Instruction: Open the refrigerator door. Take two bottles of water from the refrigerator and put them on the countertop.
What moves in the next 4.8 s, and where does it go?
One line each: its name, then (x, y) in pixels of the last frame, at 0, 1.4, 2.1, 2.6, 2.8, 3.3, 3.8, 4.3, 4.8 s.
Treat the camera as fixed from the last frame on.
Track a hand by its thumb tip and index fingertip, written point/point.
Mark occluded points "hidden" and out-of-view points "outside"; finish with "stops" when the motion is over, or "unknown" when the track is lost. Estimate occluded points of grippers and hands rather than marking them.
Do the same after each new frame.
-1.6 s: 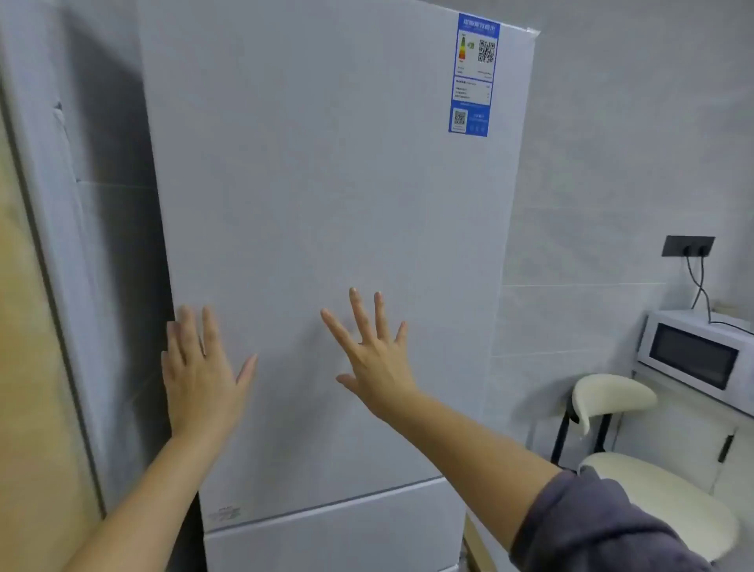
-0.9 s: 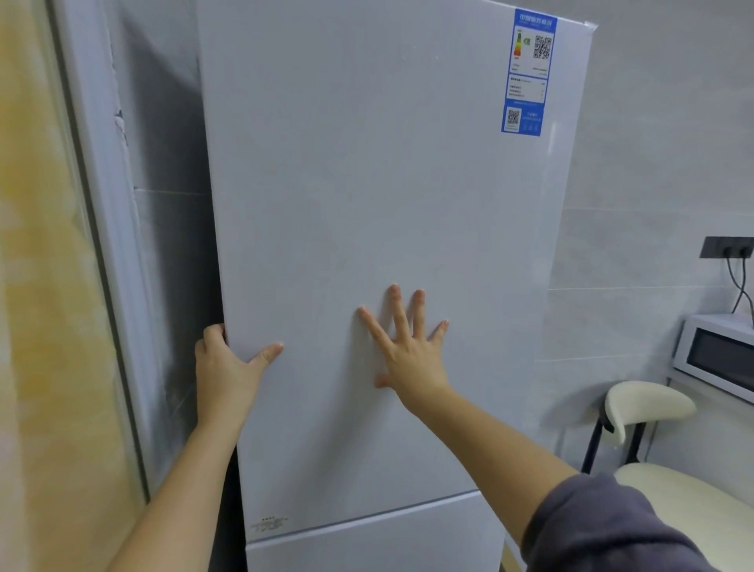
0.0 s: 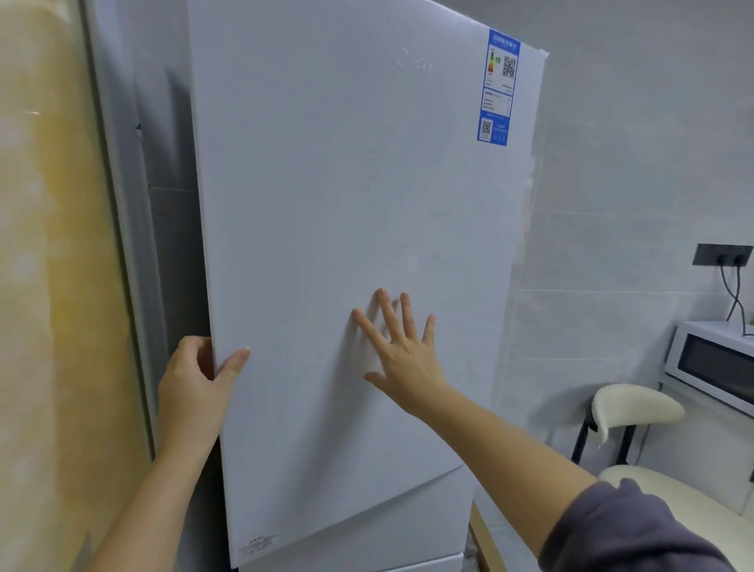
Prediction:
white refrigerator door: (365, 265) (450, 329) (587, 340) (668, 331) (671, 323) (664, 303) (662, 294) (642, 287) (634, 288)
left hand: (245, 350)/(218, 348) (349, 472)/(367, 438) (478, 532)/(486, 521) (668, 571)/(671, 548) (732, 568)/(701, 546) outside outside outside outside
right hand: (366, 373)/(361, 307) (395, 552)/(475, 405) outside/(681, 561) outside outside outside outside outside outside

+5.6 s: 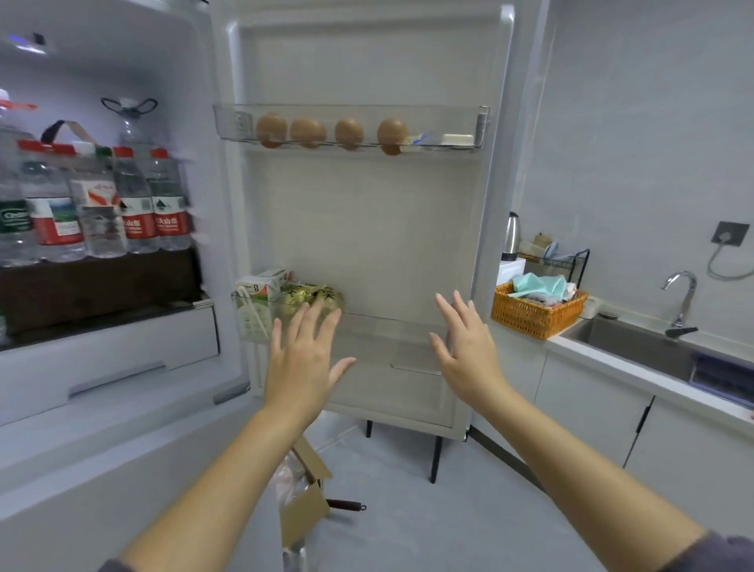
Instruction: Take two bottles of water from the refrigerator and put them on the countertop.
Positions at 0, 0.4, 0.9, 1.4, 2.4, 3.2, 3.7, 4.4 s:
green-capped water bottle: outside outside outside outside outside (29, 270) (125, 259) (146, 259)
left hand: (353, 356)/(332, 311) (209, 380)/(182, 331) (72, 355)/(36, 313) outside outside outside/(1, 224) outside/(1, 258) outside/(4, 263)
right hand: (431, 331)/(439, 291) (304, 354)/(300, 309) (158, 332)/(140, 296) (101, 309)/(77, 275) (109, 305)/(81, 271) (31, 308)/(49, 285) (128, 287)/(150, 272) (142, 272)/(175, 258)

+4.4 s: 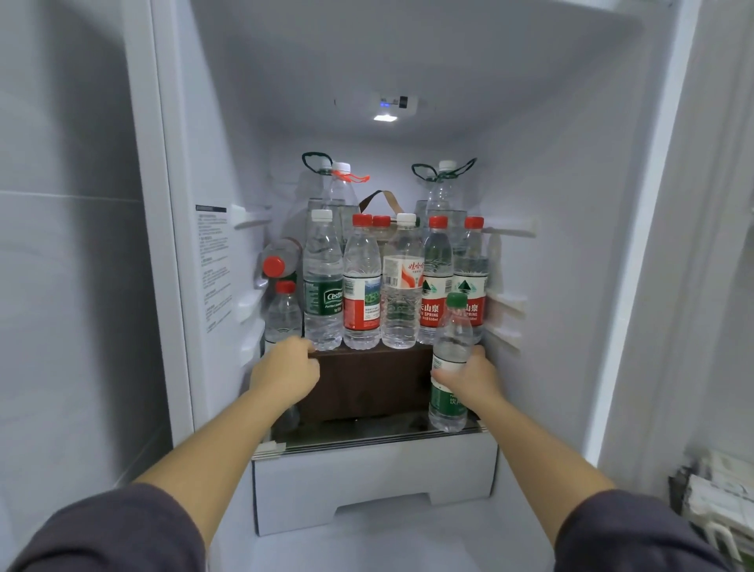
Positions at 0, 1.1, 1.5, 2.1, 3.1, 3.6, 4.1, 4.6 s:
green-capped water bottle: (451, 364) (451, 367) (450, 366) (449, 367) (450, 365) (425, 371) (443, 381) (533, 479)
red-capped water bottle with landscape label: (280, 261) (285, 252) (281, 237) (338, 349) (364, 368) (367, 370) (367, 375) (407, 456)
left hand: (307, 356)/(313, 346) (271, 255)/(262, 259) (259, 231)/(252, 230) (341, 272)/(322, 270) (385, 379)/(347, 361) (386, 395)/(357, 373) (389, 403)/(366, 370) (443, 514)/(410, 449)
right hand: (430, 370)/(463, 353) (430, 373)/(456, 354) (430, 376)/(454, 355) (431, 375)/(451, 357) (431, 392)/(456, 373) (403, 403)/(428, 372) (413, 408)/(436, 377) (483, 522)/(517, 480)

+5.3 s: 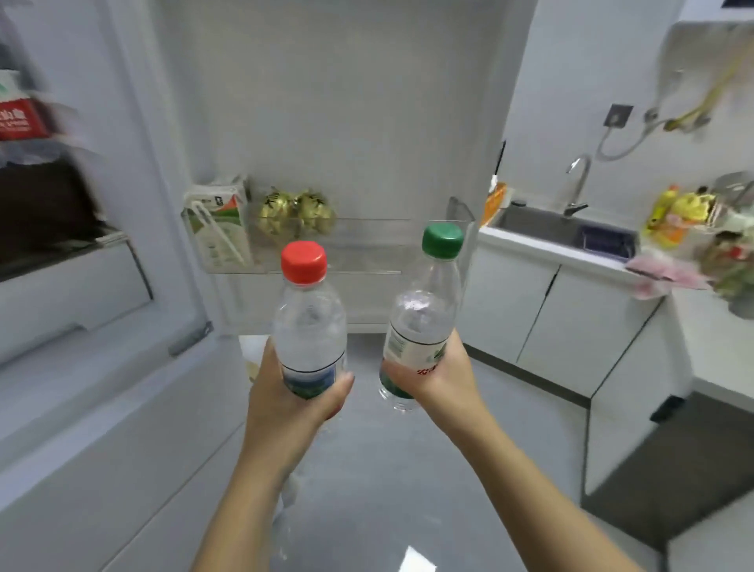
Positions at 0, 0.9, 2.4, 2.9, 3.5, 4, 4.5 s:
green-capped water bottle: (419, 321) outside outside outside outside outside outside
red-capped water bottle with landscape label: (310, 336) (654, 303) outside outside outside outside outside
left hand: (350, 382)/(315, 337) (658, 353)/(639, 309) outside outside outside outside outside
right hand: (383, 367)/(402, 331) (687, 364)/(715, 338) outside outside outside outside outside

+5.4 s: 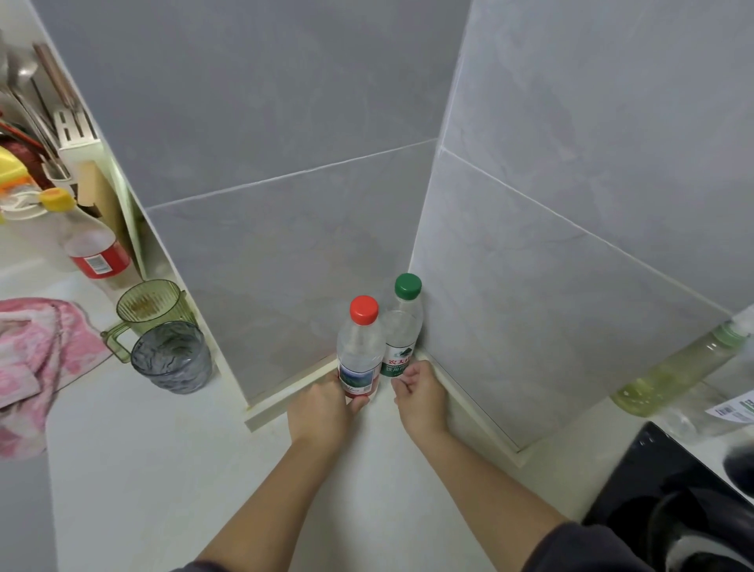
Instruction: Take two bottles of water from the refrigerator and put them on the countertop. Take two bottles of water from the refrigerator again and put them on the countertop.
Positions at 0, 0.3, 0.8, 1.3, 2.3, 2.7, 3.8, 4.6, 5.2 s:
left hand: (365, 389)/(335, 387) (364, 389)/(337, 391) (336, 455)/(297, 405) outside unknown
right hand: (398, 383)/(403, 379) (397, 382)/(403, 377) (403, 446)/(413, 398) outside/(377, 558) unknown

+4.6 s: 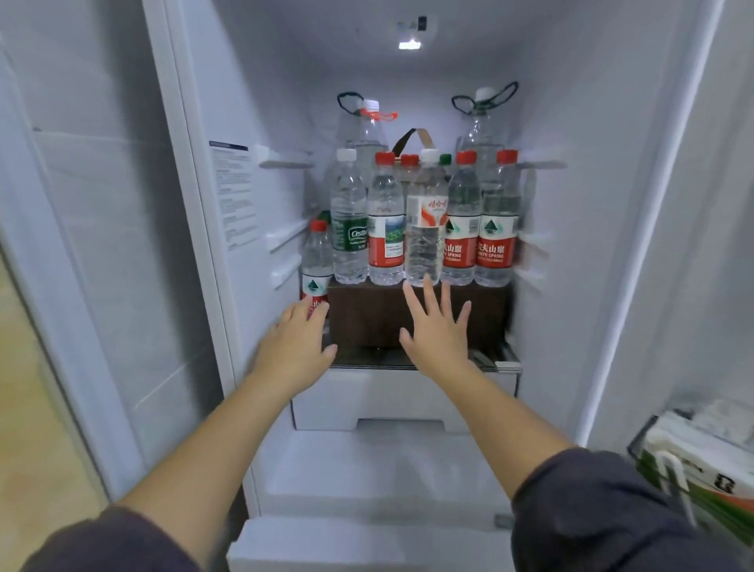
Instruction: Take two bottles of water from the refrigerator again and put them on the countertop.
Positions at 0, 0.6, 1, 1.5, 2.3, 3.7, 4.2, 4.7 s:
red-capped water bottle with red and white label: (316, 274) (316, 286) (314, 289) (321, 286) (369, 304) (450, 304) stops
left hand: (334, 341)/(323, 298) (332, 243)/(326, 219) (314, 247)/(316, 228) (324, 227)/(327, 212) (340, 281)/(340, 260) (325, 311)/(336, 281) (326, 221)/(328, 206) (325, 237)/(322, 213)
right hand: (402, 327)/(408, 281) (422, 347)/(414, 292) (421, 347)/(415, 294) (418, 347)/(415, 292) (357, 330)/(381, 301) (433, 262)/(443, 252) stops

